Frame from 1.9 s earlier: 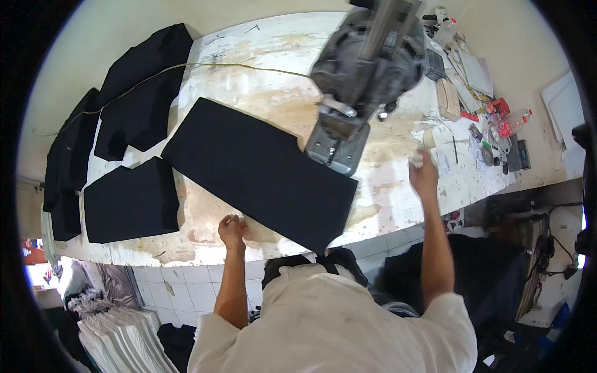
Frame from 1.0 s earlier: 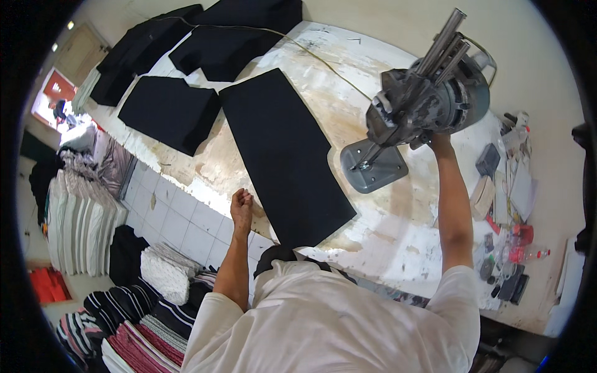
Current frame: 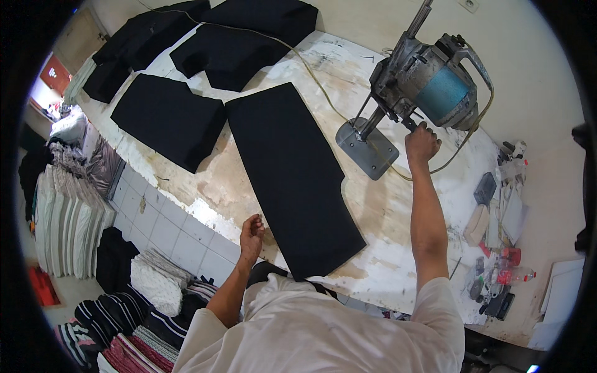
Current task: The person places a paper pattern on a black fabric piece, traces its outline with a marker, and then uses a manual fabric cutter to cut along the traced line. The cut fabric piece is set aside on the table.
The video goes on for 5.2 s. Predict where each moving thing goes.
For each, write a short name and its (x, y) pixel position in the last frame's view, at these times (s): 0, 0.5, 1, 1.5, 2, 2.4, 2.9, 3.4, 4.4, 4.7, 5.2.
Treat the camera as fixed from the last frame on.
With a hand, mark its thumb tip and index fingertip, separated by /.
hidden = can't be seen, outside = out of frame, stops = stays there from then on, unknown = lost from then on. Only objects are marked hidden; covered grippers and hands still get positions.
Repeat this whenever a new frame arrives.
electric fabric cutting machine: (415, 93) (398, 75) stops
long black fabric stack: (294, 182) (294, 182) (294, 182) (294, 182) (294, 182) (291, 179) (297, 182) (325, 193) (326, 197) (324, 199) (323, 203)
yellowish power cord: (317, 82) (381, 154) (374, 50) (331, 55) (333, 59) stops
left hand: (264, 227)/(259, 215) (265, 233)/(262, 219) (260, 230)/(256, 220) (258, 227)/(255, 218) (228, 148)/(227, 148) (237, 127)/(232, 133) (241, 133)/(237, 137) (254, 192)/(253, 198) (236, 178)/(232, 177) (228, 175)/(224, 175) (233, 163)/(225, 149)
right hand: (417, 134)/(421, 130) (378, 163)/(378, 152) (409, 124)/(409, 127) (392, 130)/(393, 122) (375, 247)/(380, 241) (341, 251)/(345, 250) (357, 249)/(366, 244) (416, 219)/(420, 214) (405, 241)/(410, 241) (404, 252)/(407, 251) (406, 247)/(420, 244)

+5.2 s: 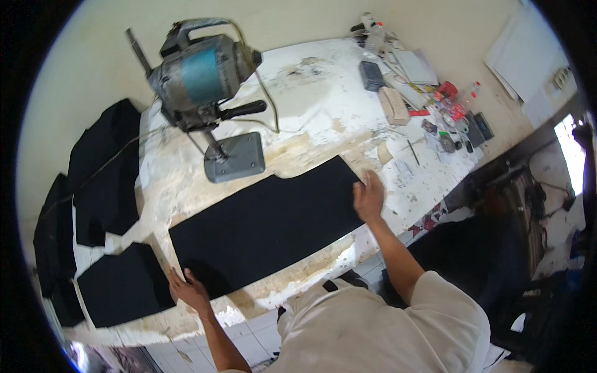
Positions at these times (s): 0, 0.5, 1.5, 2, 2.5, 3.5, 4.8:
pale pink paper pattern: (417, 65) (417, 65) (417, 65) (417, 65) (417, 65) (393, 85) (275, 238)
off-white folded paper sheet: (410, 66) (410, 66) (409, 68) (409, 59) (393, 62) (400, 70) (400, 70)
left hand: (187, 272)/(172, 269) (194, 272)/(181, 270) (327, 198)/(313, 195) (324, 191)/(311, 187) (320, 186)/(310, 180) (320, 266)/(306, 269) (236, 260)/(234, 256)
right hand: (357, 185)/(365, 171) (344, 197)/(345, 179) (421, 80)/(427, 78) (414, 66)/(415, 63) (397, 70)/(402, 69) (411, 88)/(404, 81) (305, 223)/(314, 210)

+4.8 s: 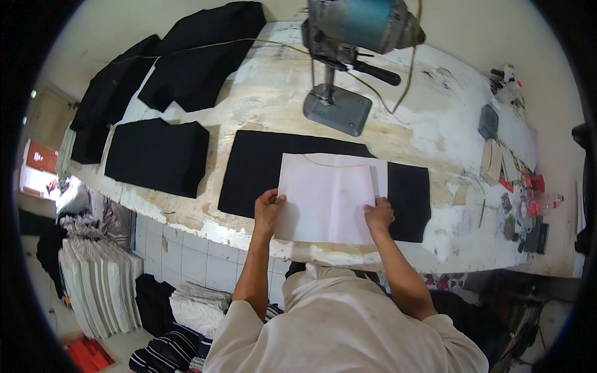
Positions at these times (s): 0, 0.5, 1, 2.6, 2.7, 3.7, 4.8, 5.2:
pale pink paper pattern: (328, 199) (309, 175) (319, 177) (327, 189) (327, 189) (318, 183) (328, 191) (331, 187)
left hand: (282, 195)/(282, 190) (306, 185)/(305, 165) (301, 180)/(284, 160) (253, 182)/(234, 170) (249, 182)/(230, 171) (241, 185)/(224, 180) (332, 193)/(327, 173) (328, 192)/(322, 173)
right hand: (360, 205)/(375, 199) (397, 194)/(398, 187) (412, 205)/(414, 200) (416, 220)/(422, 212) (411, 226)/(416, 216) (401, 240)/(401, 231) (393, 242)/(393, 232) (397, 246)/(395, 237)

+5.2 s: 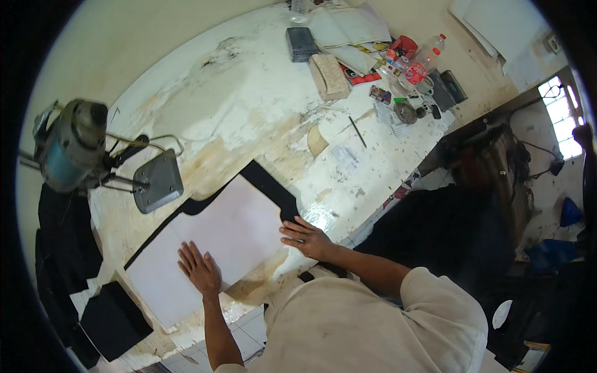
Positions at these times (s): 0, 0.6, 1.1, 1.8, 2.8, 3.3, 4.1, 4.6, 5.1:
white marking pencil: (334, 110) (329, 106) (297, 203) (276, 228) (287, 246) (286, 232) (245, 186) (275, 213) (276, 218)
left hand: (206, 254)/(190, 243) (204, 256)/(189, 244) (269, 227)/(272, 211) (276, 226)/(280, 211) (289, 234)/(278, 208) (284, 227)/(278, 209) (259, 199)/(245, 183) (277, 211)/(245, 183) (274, 210)/(245, 184)
right hand: (296, 242)/(283, 240) (336, 112)/(335, 108) (302, 210)/(301, 200) (285, 227)/(286, 217) (308, 249)/(300, 239) (305, 233)/(299, 224) (262, 190)/(256, 185) (297, 218)/(290, 210) (300, 221)/(294, 212)

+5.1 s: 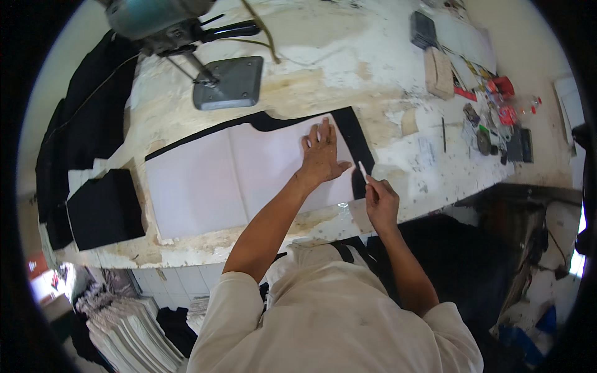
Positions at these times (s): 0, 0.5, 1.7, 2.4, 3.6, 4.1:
white marking pencil: (364, 173) (260, 130) (278, 134) (312, 123) (307, 124) (318, 120)
left hand: (344, 164)/(326, 126) (257, 149)/(252, 132) (272, 140)/(253, 133) (278, 139)/(249, 130) (302, 135)/(262, 139) (330, 142)/(321, 125)
right hand: (367, 187)/(366, 176) (269, 138)/(268, 134) (297, 138)/(287, 134) (334, 123)/(321, 120) (331, 123)/(316, 121) (343, 119)/(328, 116)

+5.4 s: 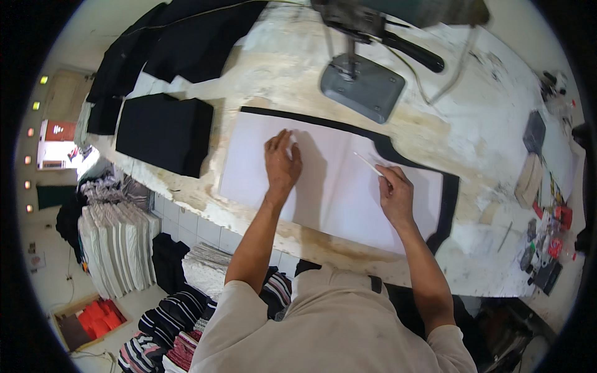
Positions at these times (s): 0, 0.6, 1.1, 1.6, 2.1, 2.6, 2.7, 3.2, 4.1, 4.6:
white marking pencil: (368, 164) (256, 113) (279, 118) (299, 121) (324, 127) (345, 132) (344, 132) (370, 140) (362, 135) (380, 141)
left hand: (297, 146)/(292, 132) (269, 138)/(254, 123) (286, 132)/(253, 123) (298, 143)/(290, 127) (324, 155)/(320, 135) (342, 159)/(341, 143) (353, 165)/(353, 147) (364, 169)/(364, 146) (369, 168)/(368, 144) (369, 168)/(368, 145)
right hand: (382, 178)/(378, 166) (275, 120)/(263, 111) (299, 128)/(290, 119) (318, 133)/(309, 122) (347, 137)/(334, 129) (369, 144)/(357, 133) (367, 143)/(357, 135) (394, 153)/(382, 143) (385, 150)/(374, 137) (404, 154)/(391, 143)

